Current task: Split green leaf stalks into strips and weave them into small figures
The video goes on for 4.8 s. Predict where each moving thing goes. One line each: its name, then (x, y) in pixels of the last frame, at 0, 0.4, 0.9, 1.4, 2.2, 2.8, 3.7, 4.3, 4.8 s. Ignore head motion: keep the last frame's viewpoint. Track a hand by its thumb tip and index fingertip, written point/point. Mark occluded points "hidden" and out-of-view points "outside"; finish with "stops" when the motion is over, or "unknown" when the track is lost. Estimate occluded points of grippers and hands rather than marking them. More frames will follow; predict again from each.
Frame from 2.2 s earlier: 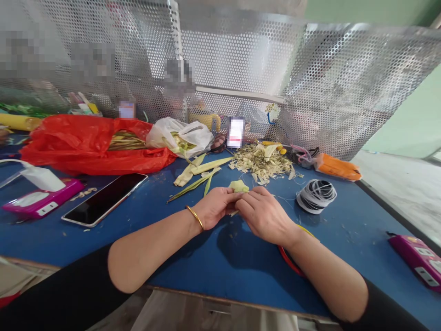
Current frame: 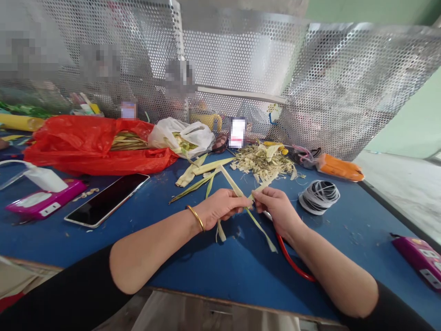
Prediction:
pale green woven leaf strip figure: (249, 201) (248, 211) (253, 220) (249, 210) (251, 223) (251, 229) (243, 198) (246, 196) (240, 192)
left hand: (258, 200)/(246, 209) (259, 199)/(249, 217) (263, 217)/(254, 231) (258, 205)/(250, 219) (261, 222)/(255, 233) (261, 230)/(250, 239) (251, 186)/(252, 207) (248, 191)/(249, 203) (249, 197)/(249, 195)
right hand: (249, 190)/(257, 203) (257, 185)/(261, 197) (249, 193)/(251, 201) (254, 185)/(251, 195) (254, 188)/(255, 194) (251, 187)/(256, 194) (262, 176)/(253, 184) (258, 188)/(254, 192) (242, 209)/(237, 213)

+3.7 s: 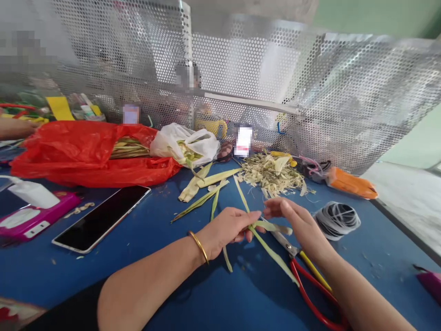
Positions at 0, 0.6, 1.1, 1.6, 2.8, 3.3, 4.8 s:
pale green woven leaf strip figure: (256, 223) (258, 219) (251, 215) (248, 211) (257, 227) (259, 229) (254, 217)
left hand: (265, 212)/(265, 233) (260, 213)/(260, 227) (262, 223)/(261, 219) (258, 214)/(256, 212) (268, 224)/(263, 235) (270, 231)/(266, 243) (260, 214)/(263, 223)
right hand: (278, 200)/(265, 205) (271, 211)/(267, 214) (254, 235)/(247, 238) (262, 228)/(253, 215) (264, 211)/(264, 222) (267, 208)/(264, 214) (275, 210)/(272, 208)

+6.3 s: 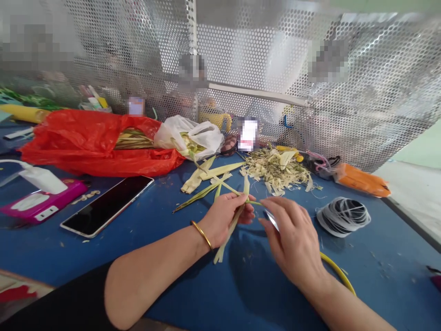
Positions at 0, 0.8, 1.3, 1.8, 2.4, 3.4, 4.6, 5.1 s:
pale green woven leaf strip figure: (246, 201) (265, 232) (257, 214) (256, 213) (255, 213) (251, 206) (261, 216) (261, 216)
left hand: (249, 196)/(254, 199) (270, 236)/(258, 256) (261, 205)/(267, 217) (269, 210)/(265, 215) (269, 212)/(264, 215) (254, 204)/(252, 208) (268, 227)/(263, 221) (264, 221)/(261, 216)
right hand: (262, 220)/(259, 204) (267, 214)/(265, 221) (264, 222)/(262, 224) (266, 220)/(263, 225) (253, 234)/(246, 237) (259, 212)/(264, 219) (266, 213)/(272, 224) (264, 211)/(264, 222)

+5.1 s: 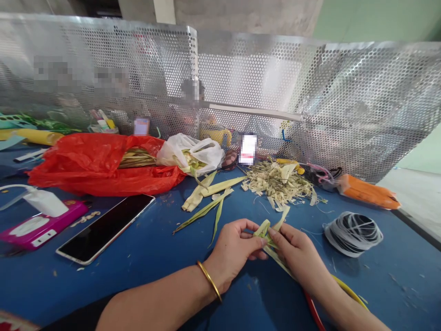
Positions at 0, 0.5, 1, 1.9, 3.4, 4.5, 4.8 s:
pale green woven leaf strip figure: (265, 234) (260, 226) (264, 228) (265, 234) (264, 232) stops
left hand: (268, 240)/(265, 235) (260, 228)/(256, 224) (264, 234)/(260, 233) (266, 238)/(260, 237) (265, 238)/(261, 237) (261, 234)/(258, 231) (265, 235)/(260, 234)
right hand: (267, 229)/(268, 242) (273, 235)/(267, 232) (281, 223)/(275, 229) (294, 211)/(287, 226) (270, 231)/(273, 237) (270, 229)/(270, 230) (273, 230)/(271, 231)

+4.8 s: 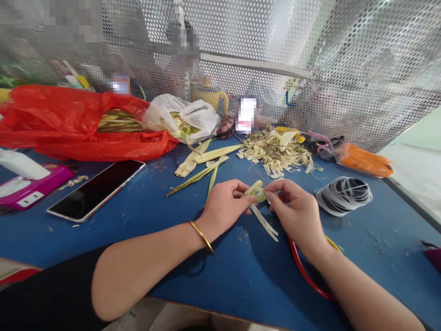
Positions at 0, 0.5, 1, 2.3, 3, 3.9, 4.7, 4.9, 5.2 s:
pale green woven leaf strip figure: (257, 193) (257, 199) (267, 218) (256, 201) (247, 191) (250, 187) (248, 185) (250, 191) (249, 187)
left hand: (258, 197)/(253, 196) (258, 203)/(262, 202) (259, 220)/(262, 226) (265, 206)/(262, 215) (268, 197)/(250, 206) (265, 195)/(261, 198) (255, 184)/(255, 188) (262, 190)/(254, 194) (259, 186)/(252, 191)
right hand: (267, 193)/(265, 194) (263, 192)/(261, 194) (264, 192)/(269, 201) (265, 195)/(267, 207) (242, 221)/(243, 224) (252, 222)/(249, 235) (268, 195)/(267, 186) (258, 200)/(263, 212) (259, 202)/(266, 219)

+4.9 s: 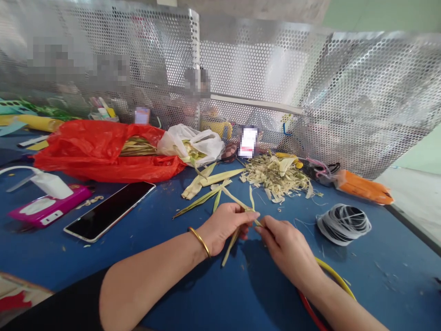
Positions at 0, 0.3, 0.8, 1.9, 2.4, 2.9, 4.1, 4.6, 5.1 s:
pale green woven leaf strip figure: (252, 215) (251, 212) (260, 228) (271, 254) (259, 226) (264, 236) (250, 211) (253, 219) (259, 237)
left hand: (263, 215)/(256, 218) (260, 211)/(254, 215) (273, 227)/(266, 239) (281, 257)/(280, 275) (266, 212)/(267, 232) (275, 232)/(268, 246) (257, 208)/(258, 212) (266, 218)/(255, 225) (271, 243)/(264, 254)
right hand: (259, 224)/(265, 237) (260, 226)/(268, 244) (265, 215)/(268, 230) (263, 216)/(265, 230) (281, 201)/(278, 212) (270, 208)/(271, 224) (265, 218)/(266, 208) (257, 229)/(264, 249) (260, 223)/(260, 229)

